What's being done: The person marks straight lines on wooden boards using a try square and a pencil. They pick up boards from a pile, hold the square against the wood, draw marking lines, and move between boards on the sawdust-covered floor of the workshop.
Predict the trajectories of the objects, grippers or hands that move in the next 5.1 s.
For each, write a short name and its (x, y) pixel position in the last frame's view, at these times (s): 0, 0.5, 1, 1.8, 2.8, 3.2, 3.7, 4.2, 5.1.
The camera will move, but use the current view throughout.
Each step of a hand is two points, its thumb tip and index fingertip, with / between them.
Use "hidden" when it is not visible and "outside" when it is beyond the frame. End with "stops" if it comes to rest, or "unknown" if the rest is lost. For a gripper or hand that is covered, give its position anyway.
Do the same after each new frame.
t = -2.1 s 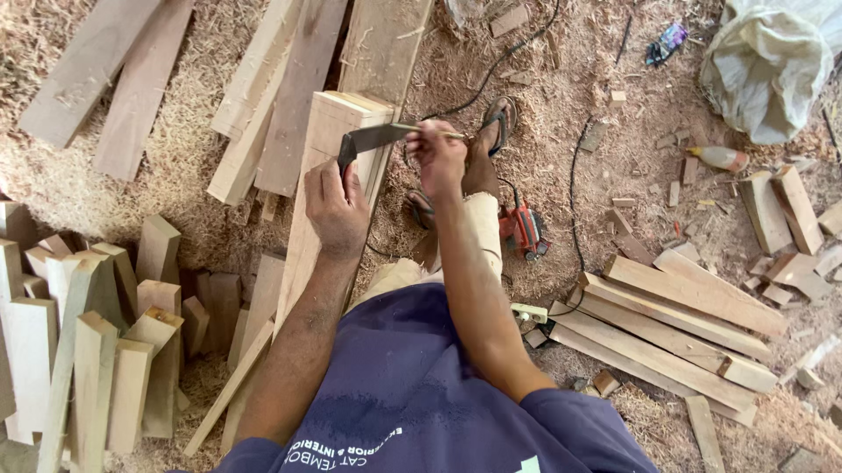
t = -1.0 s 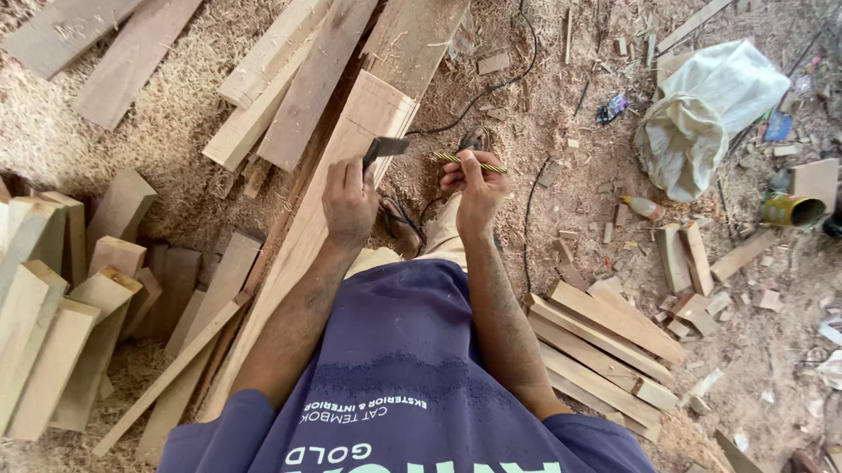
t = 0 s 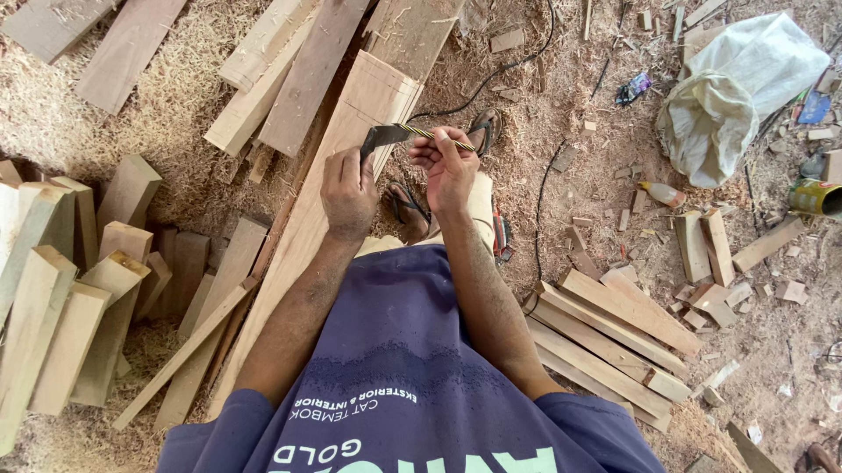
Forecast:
yellow and black striped pencil: (438, 138) (423, 134) (430, 137) (420, 135) (453, 142) (449, 144) (441, 142) (401, 132) (435, 140)
left hand: (373, 156)/(362, 149) (368, 157)/(359, 148) (363, 158)/(353, 148) (360, 158)/(347, 148) (358, 167)/(344, 157) (359, 161)/(346, 153) stops
right hand: (445, 135)/(438, 133) (432, 129)/(426, 128) (435, 124)/(431, 124) (419, 127)/(414, 126) (458, 135)/(447, 135) (455, 137)/(444, 136) (447, 136)/(437, 137) (411, 123)/(400, 126) (436, 119)/(429, 123)

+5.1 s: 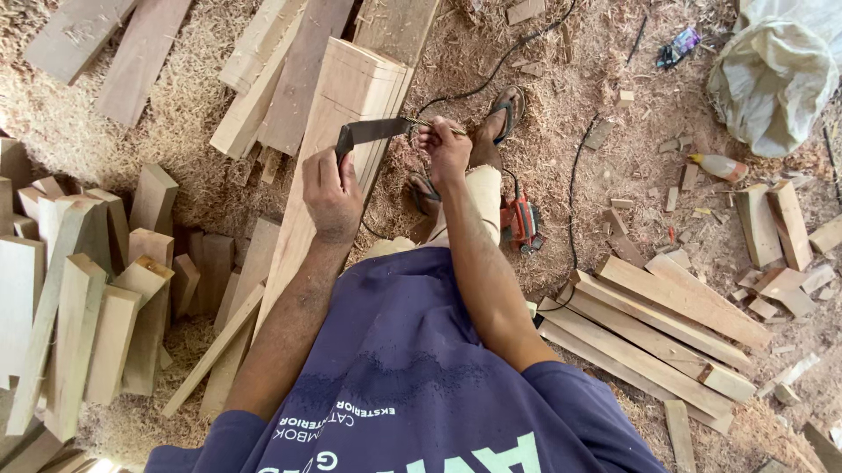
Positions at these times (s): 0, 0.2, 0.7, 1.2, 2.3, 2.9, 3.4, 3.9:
yellow and black striped pencil: (438, 127) (415, 128) (440, 123) (441, 117) (446, 126) (417, 116) (433, 121) (460, 124)
left hand: (350, 157)/(338, 148) (350, 159)/(338, 149) (364, 156)/(352, 149) (372, 153)/(357, 147) (368, 151)/(354, 143) (368, 148)/(354, 141) (369, 150)/(356, 144) (367, 158)/(355, 149)
right hand: (437, 105)/(431, 110) (407, 114)/(400, 120) (438, 100)/(432, 105) (441, 101)/(433, 107) (455, 117)/(445, 121) (429, 107)/(417, 110) (432, 107)/(424, 109) (464, 135)/(452, 127)

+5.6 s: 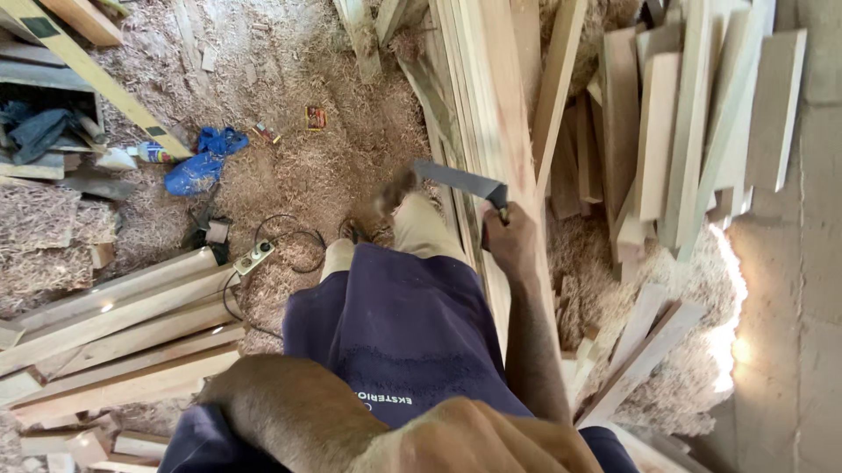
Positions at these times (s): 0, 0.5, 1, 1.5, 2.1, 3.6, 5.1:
try square with red and black handle: (474, 184) (483, 65) (484, 75) (484, 73) (483, 76) (497, 84) (490, 75)
yellow and black striped pencil: (504, 214) (522, 79) (521, 80) (520, 81) (519, 83) hidden (525, 64)
right hand: (491, 207)/(490, 213) (505, 77)/(515, 79) (504, 81)/(511, 84) (503, 76)/(511, 87) (503, 78)/(511, 90) (471, 70)/(470, 68) (503, 70)/(517, 73)

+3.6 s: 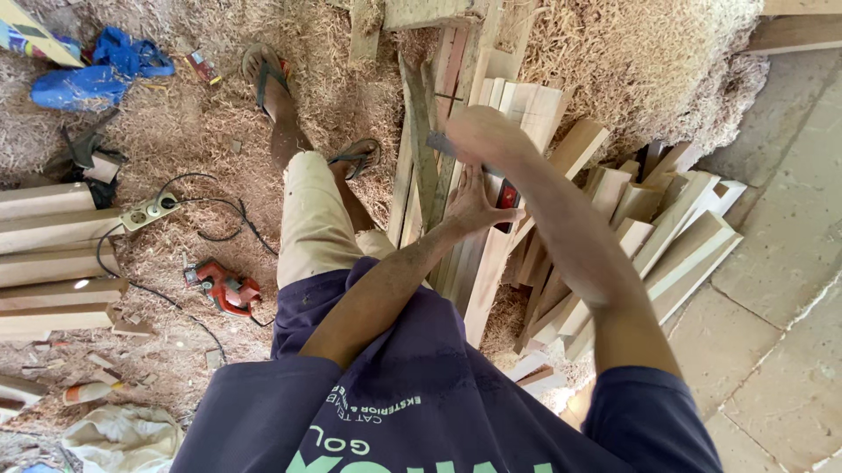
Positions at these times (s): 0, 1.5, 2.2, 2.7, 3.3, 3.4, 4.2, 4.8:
try square with red and black handle: (492, 171) (490, 161) (492, 156) (492, 156) (488, 156) (483, 153) (463, 151) (473, 180)
yellow and black striped pencil: hidden (527, 178) (529, 174) (529, 171) (509, 123) (479, 121) hidden hidden
left hand: (523, 219)/(475, 153) (520, 215)/(472, 158) (523, 209)/(474, 156) (525, 210)/(475, 157) (529, 213)/(475, 153) (529, 213)/(476, 152) (518, 212)/(468, 150) (497, 210)/(467, 154)
right hand: (473, 146)/(473, 140) (505, 174)/(516, 179) (510, 171)/(514, 185) (510, 171)/(512, 182) (504, 123)/(502, 136) (474, 125)/(471, 125) (444, 125)/(448, 127) (449, 140)/(450, 134)

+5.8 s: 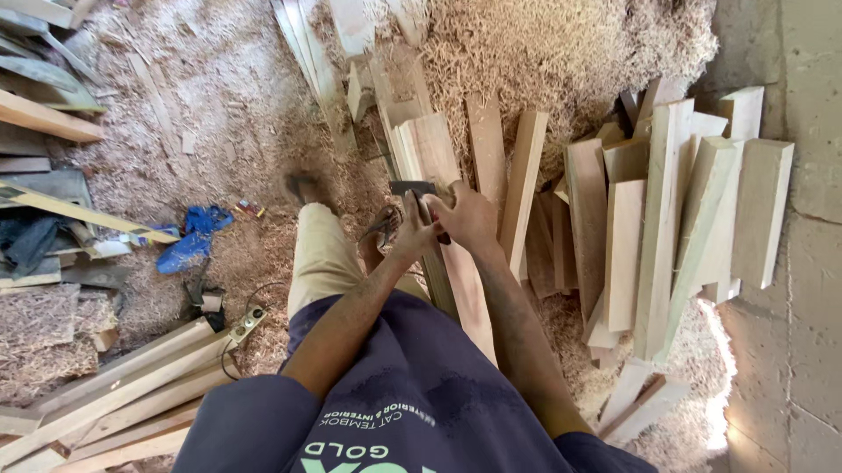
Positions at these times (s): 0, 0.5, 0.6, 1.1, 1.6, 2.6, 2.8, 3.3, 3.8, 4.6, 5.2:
try square with red and black handle: (421, 189) (423, 177) (424, 171) (425, 166) (427, 166) (424, 169) (423, 167) (426, 166) (434, 165) (436, 158) (445, 173)
yellow and black striped pencil: (445, 196) (445, 182) (447, 176) (450, 170) (451, 169) hidden hidden hidden (466, 157) (463, 151) (508, 172)
left hand: (449, 225)/(464, 210) (457, 206)/(413, 176) (456, 203)/(414, 175) (461, 198)/(419, 170) (463, 196)/(420, 169) (476, 191)/(421, 159) (476, 194)/(424, 159) (477, 196)/(423, 163) (478, 195)/(427, 167) (478, 186)/(426, 160) (429, 192)/(421, 177)
right hand: (431, 194)/(450, 192) (438, 191)/(449, 191) (439, 185)/(450, 186) (440, 177)/(454, 188) (440, 177)/(454, 188) (397, 150)/(404, 149) (414, 156)/(417, 148) (403, 158)/(412, 161) (452, 157)/(469, 159) (447, 168)/(456, 170) (482, 185)/(489, 184)

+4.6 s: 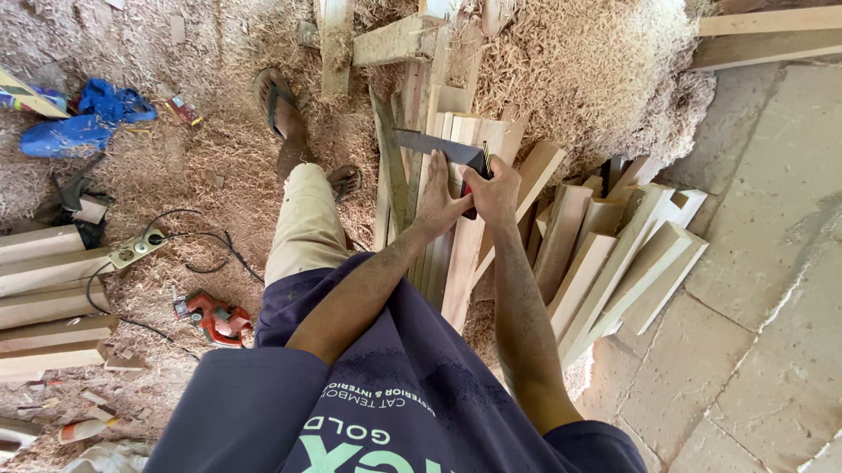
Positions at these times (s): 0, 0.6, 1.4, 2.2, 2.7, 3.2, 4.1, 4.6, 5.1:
try square with red and black handle: (454, 151) (460, 171) (548, 160) (508, 170) (505, 159) (448, 178) (448, 176) (431, 172) (439, 178)
yellow and black striped pencil: (487, 158) (515, 191) (544, 225) (520, 229) (565, 220) (467, 199) (516, 175) hidden hidden
left hand: (484, 193)/(437, 146) (439, 184)/(432, 164) (459, 92)/(463, 84) (444, 127)/(454, 110) (404, 131)/(409, 126) (473, 239)/(437, 180) (482, 221)/(433, 172) (484, 222)/(431, 163) (484, 225)/(432, 162)
right hand: (466, 168)/(472, 172) (494, 197)/(498, 197) (543, 218)/(526, 213) (515, 221)/(504, 217) (542, 209)/(533, 206) (459, 199)/(473, 208) (495, 177)/(501, 178) (409, 142)/(413, 146) (418, 158)/(421, 158)

